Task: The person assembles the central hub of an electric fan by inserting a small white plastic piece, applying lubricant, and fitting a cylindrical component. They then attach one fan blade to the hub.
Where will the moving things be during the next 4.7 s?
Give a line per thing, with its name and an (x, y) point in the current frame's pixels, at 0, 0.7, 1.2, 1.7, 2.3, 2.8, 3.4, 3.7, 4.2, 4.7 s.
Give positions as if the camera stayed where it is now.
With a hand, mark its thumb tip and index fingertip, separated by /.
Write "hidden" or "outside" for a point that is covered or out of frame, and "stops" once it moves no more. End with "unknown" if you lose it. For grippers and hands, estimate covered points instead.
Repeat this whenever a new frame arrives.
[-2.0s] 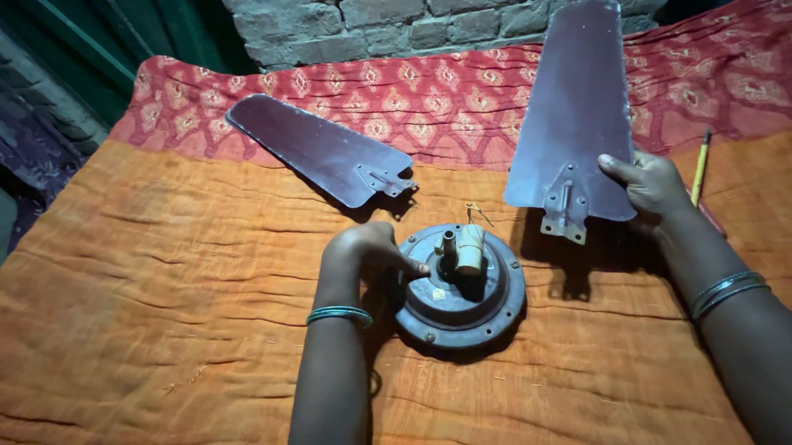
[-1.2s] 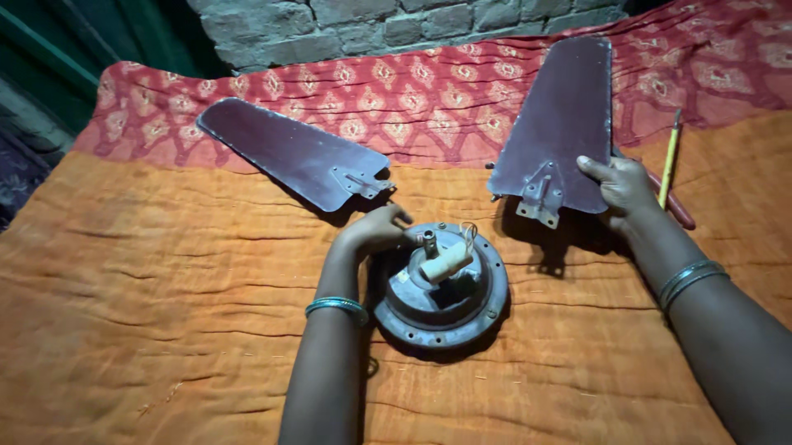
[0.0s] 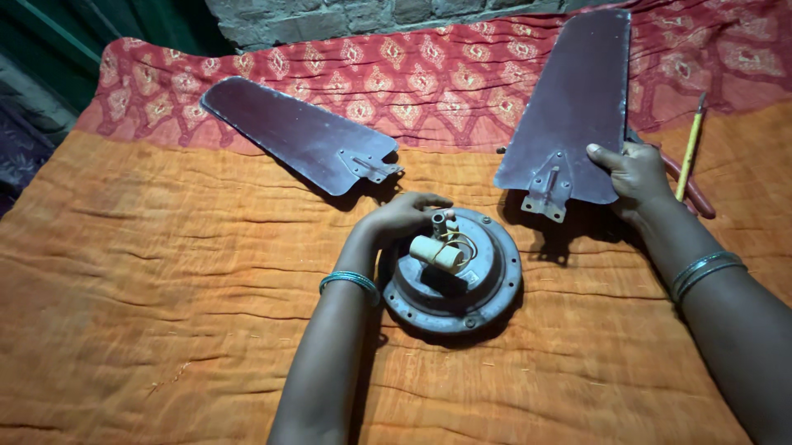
maroon fan blade: (574, 111) (585, 108) (581, 111) (580, 118) (596, 123) (584, 115) (578, 108) (575, 117) (579, 109) (583, 105)
left hand: (448, 216)/(449, 211) (425, 227)/(404, 250) (422, 228)/(398, 246) (423, 229)/(402, 234) (461, 184)/(452, 190) (476, 203)/(475, 206) (471, 203)/(471, 207) (474, 205)/(470, 210) (475, 207)/(473, 210) (470, 202)/(471, 207)
right hand: (592, 148)/(589, 148) (576, 159)/(575, 158) (563, 167)/(566, 171) (563, 171)/(565, 173) (568, 173)/(581, 189) (559, 167)/(575, 182) (559, 170)/(567, 165) (558, 173)/(570, 170) (559, 169)/(572, 161) (563, 172)/(577, 155)

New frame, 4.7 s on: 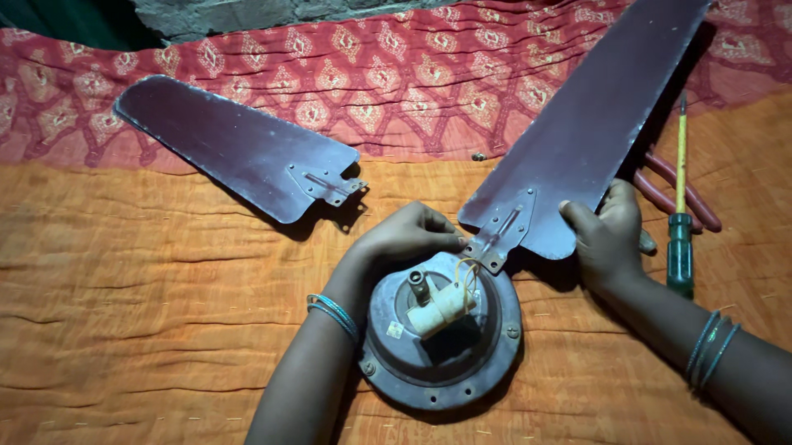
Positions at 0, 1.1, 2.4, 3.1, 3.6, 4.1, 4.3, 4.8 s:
maroon fan blade: (588, 126) (571, 138) stops
yellow screwdriver with green handle: (681, 197) (681, 197) (681, 197) (681, 197) (681, 197) (697, 144) (717, 140) hidden
red-handled pliers: (665, 187) (665, 187) (665, 187) (665, 187) (665, 187) (665, 187) (660, 152) (717, 136)
slim grey metal tool: (646, 242) (646, 242) (646, 242) (646, 242) (646, 242) (643, 172) (663, 164) hidden
right hand: (567, 205)/(580, 183) (516, 154)/(505, 138) (472, 149)/(475, 144) (584, 179)/(610, 183) (624, 213)/(658, 214) (649, 191)/(685, 190) (660, 184)/(692, 193) (669, 200)/(701, 177)

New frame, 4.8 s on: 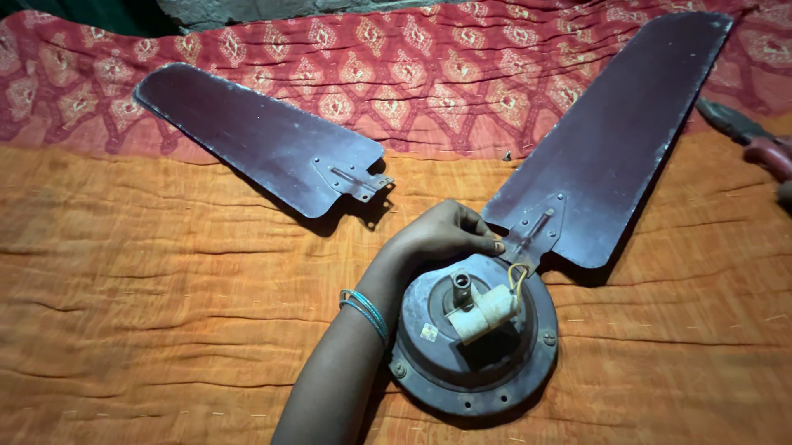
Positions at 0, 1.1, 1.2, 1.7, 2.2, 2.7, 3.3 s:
maroon fan blade: (611, 143) (619, 128) (622, 129) (614, 140) stops
left hand: (499, 249)/(490, 252) (481, 231)/(489, 241) (482, 232)/(488, 242) (493, 248)/(495, 247) (493, 250)/(492, 250) (486, 247)/(485, 251) (486, 252)/(486, 251)
right hand: (702, 204)/(735, 181) (593, 249)/(581, 214) (578, 262)/(577, 228) (576, 262)/(571, 237) (569, 264)/(578, 251) (581, 255)/(584, 255) (580, 253)/(582, 254)

